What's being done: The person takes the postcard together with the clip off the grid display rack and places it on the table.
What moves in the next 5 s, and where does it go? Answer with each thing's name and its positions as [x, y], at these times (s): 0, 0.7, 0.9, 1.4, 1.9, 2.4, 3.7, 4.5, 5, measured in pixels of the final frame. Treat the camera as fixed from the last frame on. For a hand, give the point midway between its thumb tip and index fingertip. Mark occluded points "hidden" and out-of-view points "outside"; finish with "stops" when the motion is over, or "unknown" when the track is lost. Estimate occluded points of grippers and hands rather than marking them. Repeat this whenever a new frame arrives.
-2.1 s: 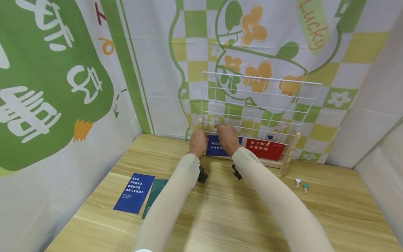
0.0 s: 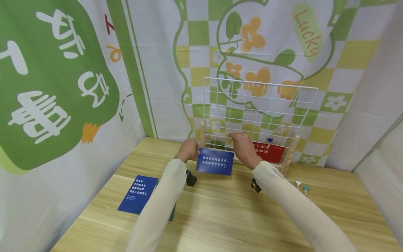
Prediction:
blue postcard with two lines of white text: [215, 162] [213, 163] [212, 164] [211, 168] [209, 171] [208, 174] [205, 180] [204, 182] [203, 185]
left hand: [192, 153] [190, 155] [189, 156] [189, 158] [188, 161] [187, 164] [184, 169] [183, 171] [182, 173]
right hand: [226, 137] [232, 141] [234, 142] [235, 144] [236, 147] [239, 149] [249, 156] [257, 160] [262, 162]

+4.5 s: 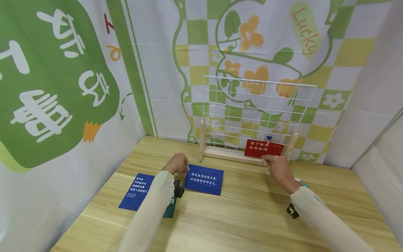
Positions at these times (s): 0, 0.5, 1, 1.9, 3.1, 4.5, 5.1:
blue postcard with two lines of white text: [203, 180] [203, 183] [202, 184] [202, 185] [201, 187] stops
left hand: [183, 169] [182, 171] [182, 173] [181, 174] [180, 176] stops
right hand: [256, 158] [261, 160] [266, 162] [277, 163] [290, 166] [307, 177] [306, 180]

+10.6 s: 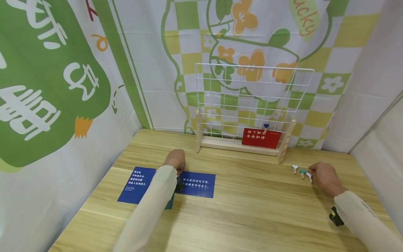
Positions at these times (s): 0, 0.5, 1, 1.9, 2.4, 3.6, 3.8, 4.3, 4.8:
left hand: [176, 166] [190, 157] [201, 154] [212, 151] [216, 148] [222, 145] [223, 146] [226, 144] [228, 143]
right hand: [302, 169] [300, 161] [295, 155] [276, 142] [270, 139] [263, 129] [261, 128] stops

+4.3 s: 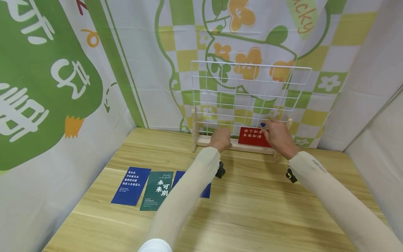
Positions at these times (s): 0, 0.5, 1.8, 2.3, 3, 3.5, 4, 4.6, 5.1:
left hand: [222, 144] [224, 143] [227, 139] [227, 139] [228, 137] [229, 137] [230, 135] stops

